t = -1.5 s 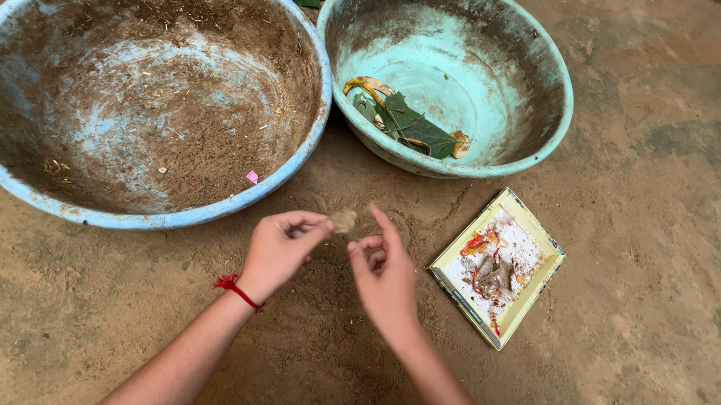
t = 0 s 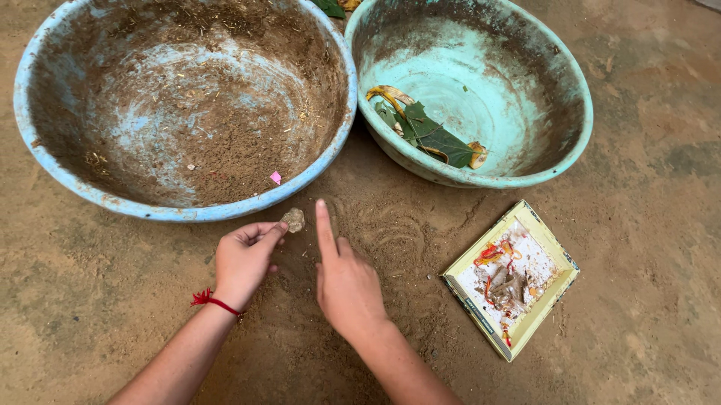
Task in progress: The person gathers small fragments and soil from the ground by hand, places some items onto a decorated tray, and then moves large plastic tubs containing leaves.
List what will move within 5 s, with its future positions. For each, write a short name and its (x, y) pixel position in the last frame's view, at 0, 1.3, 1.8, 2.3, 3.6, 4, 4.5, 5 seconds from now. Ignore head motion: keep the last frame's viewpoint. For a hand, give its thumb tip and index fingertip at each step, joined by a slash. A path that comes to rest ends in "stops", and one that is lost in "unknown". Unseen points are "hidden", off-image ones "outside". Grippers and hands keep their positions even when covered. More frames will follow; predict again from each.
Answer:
small flat grey-brown fragment: (293, 220) (358, 248) (387, 274) (431, 254) hidden (490, 288) stops
left hand: (281, 227)/(284, 229) (349, 250)/(349, 252) (377, 272)/(379, 272) (429, 253)/(427, 250) (491, 267)/(488, 249) (447, 249)/(453, 234) (372, 283)/(377, 270) (330, 294)/(334, 258)
right hand: (326, 268)/(327, 206) (371, 295)/(398, 238) (389, 286)/(390, 265) (440, 268)/(438, 256) (500, 281)/(517, 268) (453, 265)/(460, 246) (385, 274)/(394, 244) (362, 281)/(364, 255)

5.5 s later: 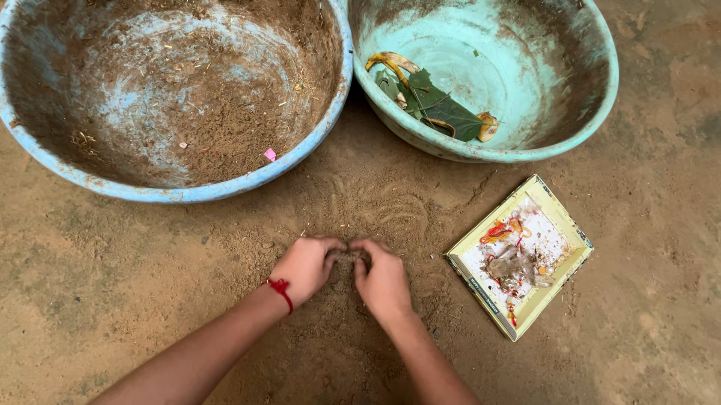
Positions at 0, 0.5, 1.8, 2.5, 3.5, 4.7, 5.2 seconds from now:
handful of brown soil: hidden hidden hidden hidden hidden (337, 262) (303, 225)
left hand: (333, 257)/(343, 249) (323, 255)/(335, 253) (324, 257)/(335, 241) (331, 286)/(305, 221) (343, 260)/(333, 226) (288, 249)/(331, 224) (235, 221)/(284, 186)
right hand: (363, 268)/(354, 251) (361, 263)/(351, 252) (373, 262)/(352, 245) (399, 267)/(395, 239) (364, 250)/(367, 225) (365, 256)/(360, 228) (351, 216)/(338, 179)

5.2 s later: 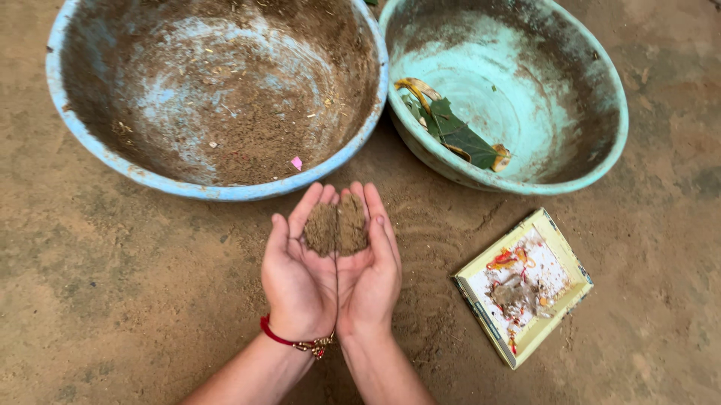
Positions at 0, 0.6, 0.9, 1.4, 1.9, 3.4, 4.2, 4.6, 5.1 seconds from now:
handful of brown soil: (336, 226) (257, 138) (248, 122) (241, 110) hidden hidden hidden hidden hidden
left hand: (273, 217)/(319, 188) (186, 137)/(197, 123) (181, 117)/(184, 110) (177, 102)/(179, 85) (180, 92)/(206, 98) (244, 58)/(242, 50) (260, 85)/(254, 91) (177, 2)/outside (235, 62)/(289, 73)
right hand: (383, 220)/(369, 186) (294, 122)/(274, 97) (278, 99)/(261, 96) (277, 83)/(265, 80) (271, 71)/(279, 78) (254, 36)/(240, 56) (277, 51)/(265, 39) (250, 111)/(262, 101) (241, 85)/(257, 39)

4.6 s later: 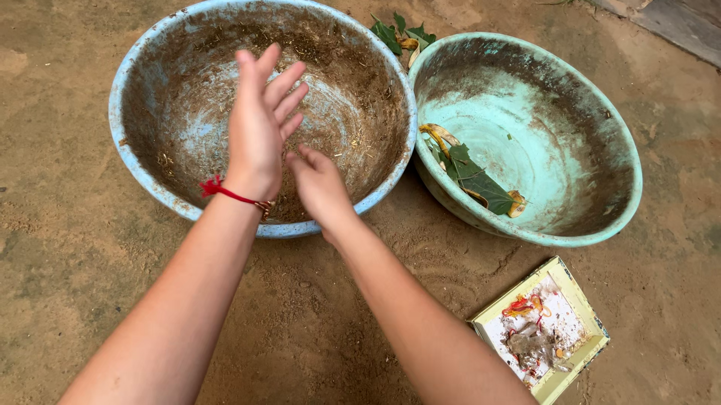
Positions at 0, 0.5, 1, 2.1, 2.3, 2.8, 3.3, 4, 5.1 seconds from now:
left hand: (243, 63)/(273, 52) (283, 110)/(326, 118) (396, 258)/(393, 222) (363, 365)/(370, 330) (361, 335)/(357, 290) (368, 333)/(361, 280) (359, 298)/(362, 272) (314, 310)/(329, 297) (333, 195)/(334, 178)
right hand: (288, 151)/(297, 140) (290, 133)/(304, 91) (400, 250)/(396, 227) (377, 343)/(371, 313) (393, 328)/(397, 296) (401, 329)/(389, 288) (381, 300)/(370, 271) (358, 308)/(348, 303) (345, 190)/(344, 183)

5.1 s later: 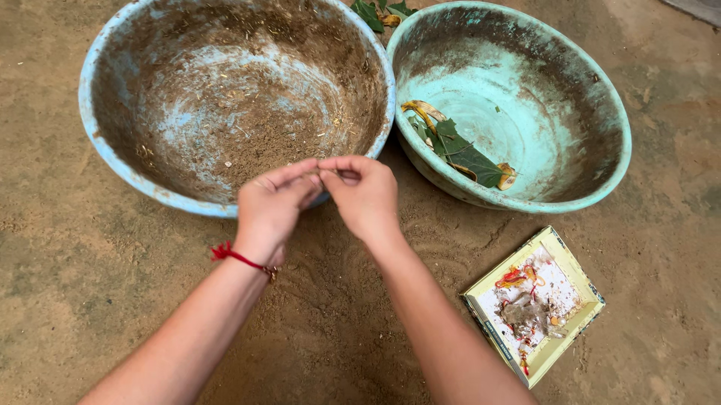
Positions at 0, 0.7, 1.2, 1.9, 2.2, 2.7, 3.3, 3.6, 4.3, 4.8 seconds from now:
left hand: (314, 180)/(315, 162) (361, 259)/(378, 224) (396, 374)/(397, 324) outside/(398, 358) (385, 340)/(394, 329) (384, 323)/(394, 309) (390, 289)/(393, 274) (384, 282)/(393, 271) (382, 243)/(389, 232) (355, 259)/(386, 252)
right hand: (326, 174)/(325, 166) (379, 237)/(375, 206) (446, 336)/(446, 313) outside/(437, 350) (407, 360)/(404, 332) (403, 331)/(407, 300) (424, 309)/(423, 273) (405, 304)/(402, 278) (415, 277)/(420, 255) (415, 284)/(410, 263)

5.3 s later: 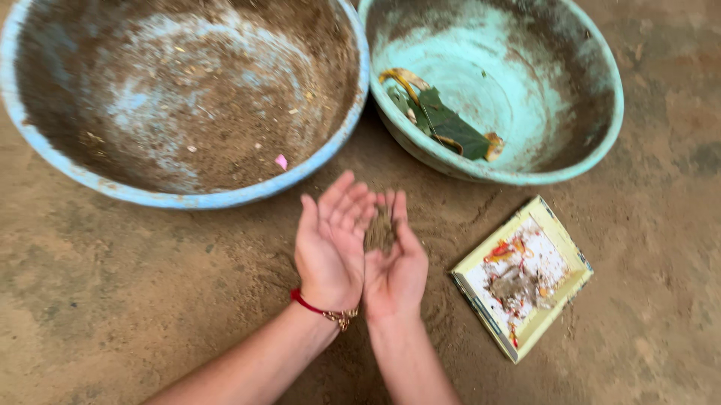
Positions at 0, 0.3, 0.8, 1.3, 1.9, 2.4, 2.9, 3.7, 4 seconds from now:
handful of brown soil: (380, 231) (311, 113) hidden hidden hidden hidden hidden hidden hidden
left hand: (303, 197)/(350, 178) (200, 74)/(252, 36) (147, 64)/(181, 89) (186, 21)/(237, 40) (351, 252)/(356, 249) (336, 272)/(341, 266) (337, 222)/(341, 218) (330, 262)/(340, 249) (325, 273)/(325, 261)
right hand: (404, 221)/(395, 197) (325, 79)/(307, 61) outside/(240, 10) (233, 67)/(236, 51) (374, 240)/(367, 231) (355, 279)/(350, 262) (350, 221)/(347, 209) (346, 274)/(338, 262) (346, 269)/(336, 263)

